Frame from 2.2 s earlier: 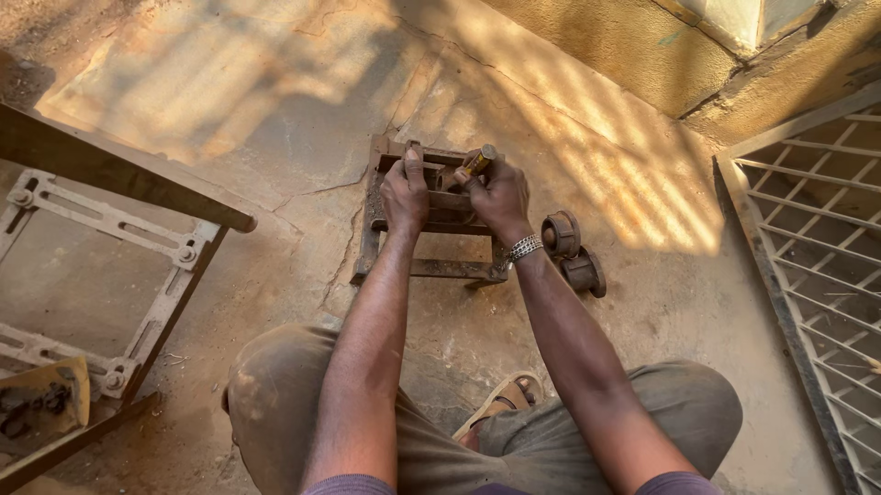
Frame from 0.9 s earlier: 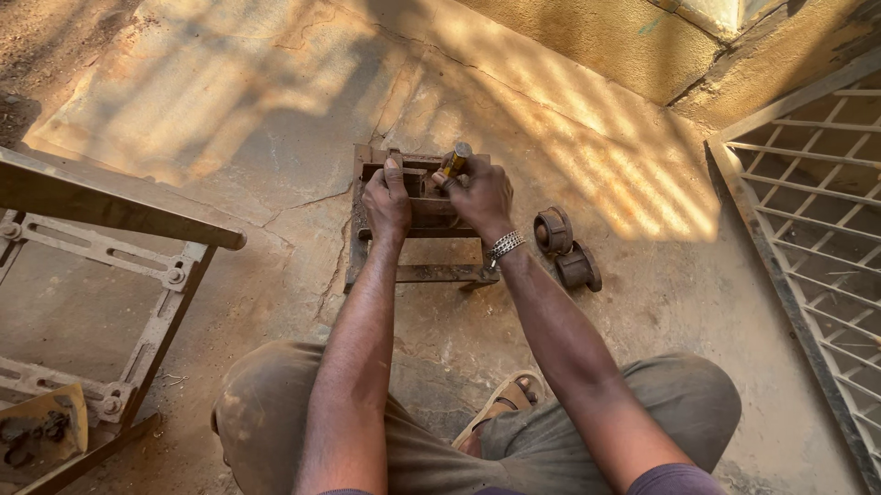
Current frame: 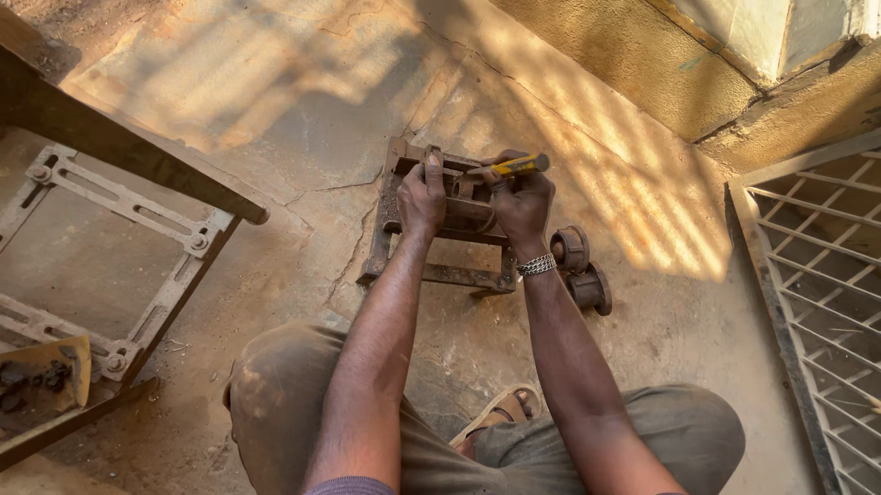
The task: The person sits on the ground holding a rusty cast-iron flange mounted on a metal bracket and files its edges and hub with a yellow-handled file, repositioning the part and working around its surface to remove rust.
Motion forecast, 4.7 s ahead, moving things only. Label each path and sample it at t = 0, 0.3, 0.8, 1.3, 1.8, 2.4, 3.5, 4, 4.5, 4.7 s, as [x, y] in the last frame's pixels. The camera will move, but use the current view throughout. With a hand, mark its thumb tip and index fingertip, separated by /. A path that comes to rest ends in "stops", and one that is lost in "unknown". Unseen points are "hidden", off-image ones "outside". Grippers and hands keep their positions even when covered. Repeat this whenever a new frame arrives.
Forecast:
yellow-handled flat file: [507, 168] [516, 171] [507, 170] [501, 170] [490, 180] [496, 175] [508, 187] [485, 194] [533, 229] [542, 231]
left hand: [427, 160]/[425, 167] [431, 159]/[434, 179] [429, 158]/[430, 173] [429, 159]/[431, 175] [433, 158]/[434, 175] [428, 155]/[433, 181] [423, 148]/[419, 175] [418, 150]/[422, 173] [427, 157]/[423, 179] [463, 151]/[448, 169]
right hand: [479, 164]/[485, 153] [475, 171]/[481, 163] [486, 173]/[492, 167] [497, 163]/[506, 157] [497, 174]/[502, 169] [492, 174]/[499, 167] [506, 184]/[512, 178] [483, 188]/[490, 184] [555, 224]/[545, 225] [564, 226]/[552, 229]

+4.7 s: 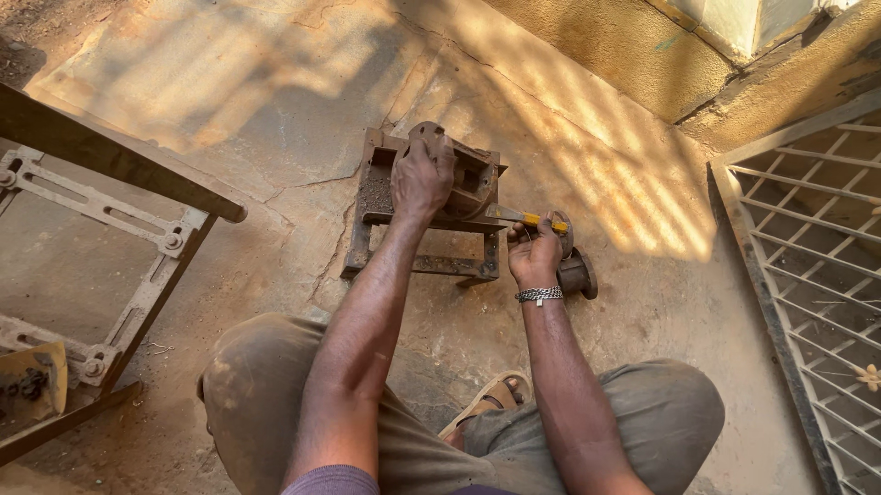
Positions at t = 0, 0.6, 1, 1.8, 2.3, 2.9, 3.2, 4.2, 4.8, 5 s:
rusty cast-iron flanged housing: [449, 175] [425, 174] [427, 168] [438, 164] [435, 165] [437, 165] [434, 167] [431, 167] [440, 167] [438, 168]
yellow-handled flat file: [527, 219] [538, 183] [493, 187] [508, 169] [525, 167] [513, 202] [514, 212] [496, 198] [516, 198] [509, 199]
left hand: [442, 140]/[429, 160] [417, 138]/[403, 161] [452, 147]/[426, 157] [470, 144]/[453, 152] [452, 144]/[444, 157] [461, 144]/[448, 157] [462, 149]/[447, 158] [456, 150]/[442, 157] [469, 149]/[451, 155] [469, 152]/[453, 159]
right hand: [549, 213]/[537, 216] [542, 179]/[551, 176] [482, 181]/[494, 178] [499, 166]/[514, 160] [509, 164]/[520, 162] [507, 190]/[515, 193] [498, 204]/[511, 202] [491, 192]/[500, 190] [508, 192]/[519, 189] [500, 194]/[510, 193]

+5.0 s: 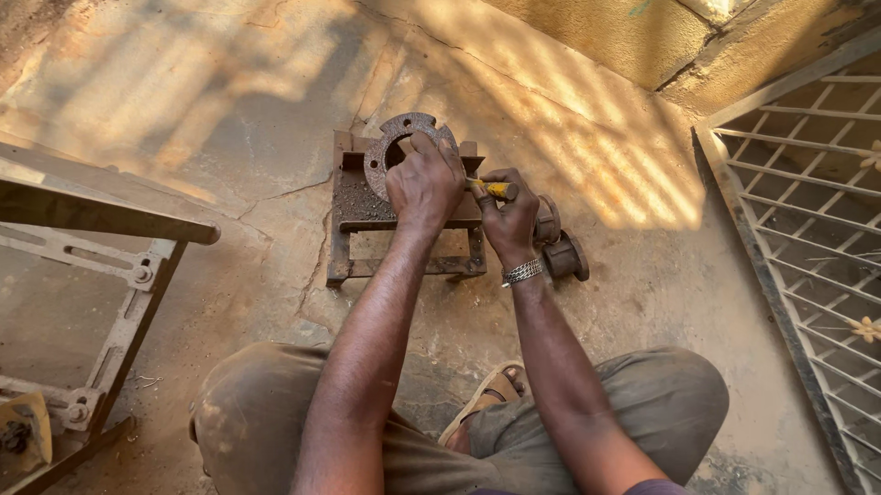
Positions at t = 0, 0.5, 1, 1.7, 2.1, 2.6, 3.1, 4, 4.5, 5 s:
rusty cast-iron flanged housing: [414, 162] [418, 160] [411, 160] [403, 162] [401, 175] [397, 171] [402, 166] [398, 179] [397, 178] [409, 178]
yellow-handled flat file: [490, 188] [488, 184] [503, 174] [472, 184] [489, 177] [509, 187] [528, 191] [474, 197] [528, 158] [474, 171]
left hand: [444, 143]/[428, 152] [451, 137]/[433, 144] [438, 141]/[423, 148] [412, 141]/[403, 150] [367, 151]/[368, 157] [397, 173]/[381, 174] [392, 132]/[387, 159] [420, 190]/[410, 198] [373, 166]/[387, 184] [423, 163]/[419, 182]
right hand: [480, 183]/[491, 182] [481, 179]/[489, 172] [482, 168]/[488, 167] [469, 181]/[473, 179] [492, 170]/[492, 168] [530, 179]/[523, 178] [548, 185]/[538, 184] [472, 193]/[476, 185] [517, 163]/[526, 154] [472, 167]/[481, 157]

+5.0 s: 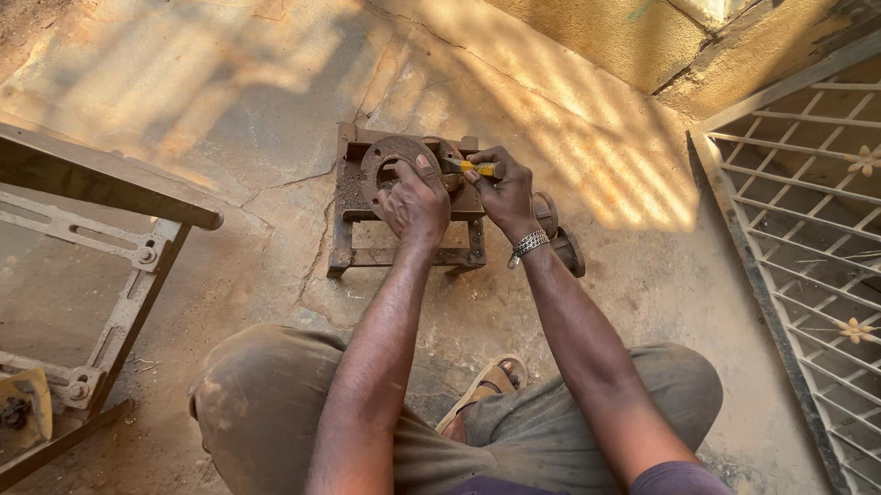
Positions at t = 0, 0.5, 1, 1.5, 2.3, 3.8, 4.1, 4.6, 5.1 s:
yellow-handled flat file: [475, 166] [493, 166] [474, 154] [503, 143] [497, 159] [478, 158] [471, 167] [466, 168] [506, 174]
left hand: [425, 159]/[420, 178] [425, 166]/[421, 185] [427, 165]/[424, 185] [419, 163]/[418, 183] [435, 164]/[423, 178] [434, 170]/[421, 177] [431, 166]/[419, 174] [435, 172]/[421, 180] [415, 176]/[411, 186]
right hand: [473, 162]/[482, 153] [473, 165]/[479, 165] [472, 159]/[483, 129] [489, 149]/[522, 124] [484, 163]/[512, 155] [483, 162]/[493, 149] [468, 164]/[482, 156] [466, 170]/[478, 166] [508, 173]/[543, 158]

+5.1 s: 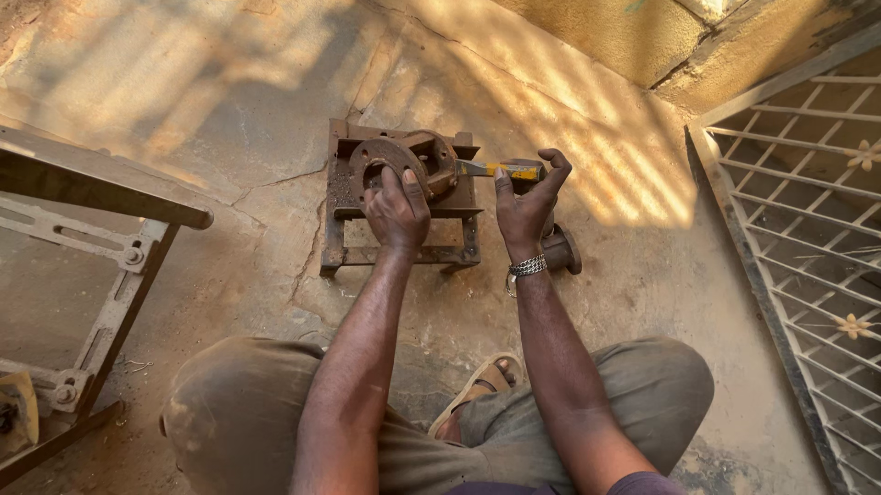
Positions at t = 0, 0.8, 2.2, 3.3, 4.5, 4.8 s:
yellow-handled flat file: [501, 170] [506, 175] [474, 143] [480, 168] [481, 152] [484, 151]
left hand: [409, 173]/[406, 183] [412, 166]/[389, 171] [451, 154]/[424, 166] [424, 165]/[416, 178] [414, 155]/[413, 165] [407, 152]/[407, 166]
right hand: [503, 169]/[538, 154] [503, 171]/[535, 161] [468, 147]/[480, 123] [474, 164]/[492, 152] [479, 154]/[487, 140] [481, 155]/[496, 142]

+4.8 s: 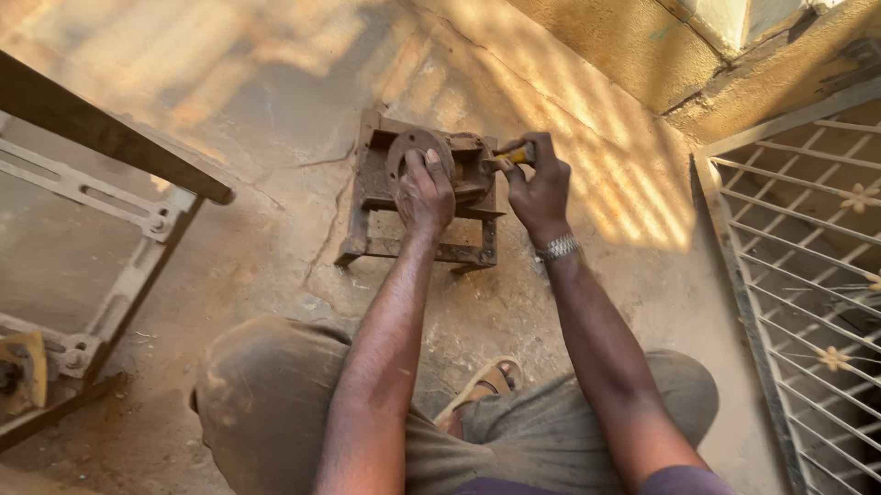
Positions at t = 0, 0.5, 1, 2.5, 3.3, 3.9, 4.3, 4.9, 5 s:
rusty cast-iron flanged housing: [439, 168] [437, 168] [425, 164] [422, 173] [426, 175] [407, 174] [408, 165] [400, 178] [400, 178]
yellow-handled flat file: [509, 157] [497, 160] [536, 188] [488, 182] [485, 180] [466, 186] [472, 191] [490, 194] [499, 184]
left hand: [430, 150]/[427, 164] [434, 156]/[428, 161] [422, 170]/[420, 180] [436, 154]/[421, 175] [445, 159]/[430, 178] [423, 163]/[404, 177] [416, 161]/[399, 140] [414, 129]/[402, 145] [415, 129]/[402, 145]
right hand: [506, 161]/[523, 149] [496, 161]/[509, 149] [534, 185]/[554, 176] [488, 180]/[500, 172] [484, 178]/[492, 168] [459, 189]/[474, 178] [464, 187]/[481, 183] [488, 197]/[494, 194] [499, 191]/[501, 185]

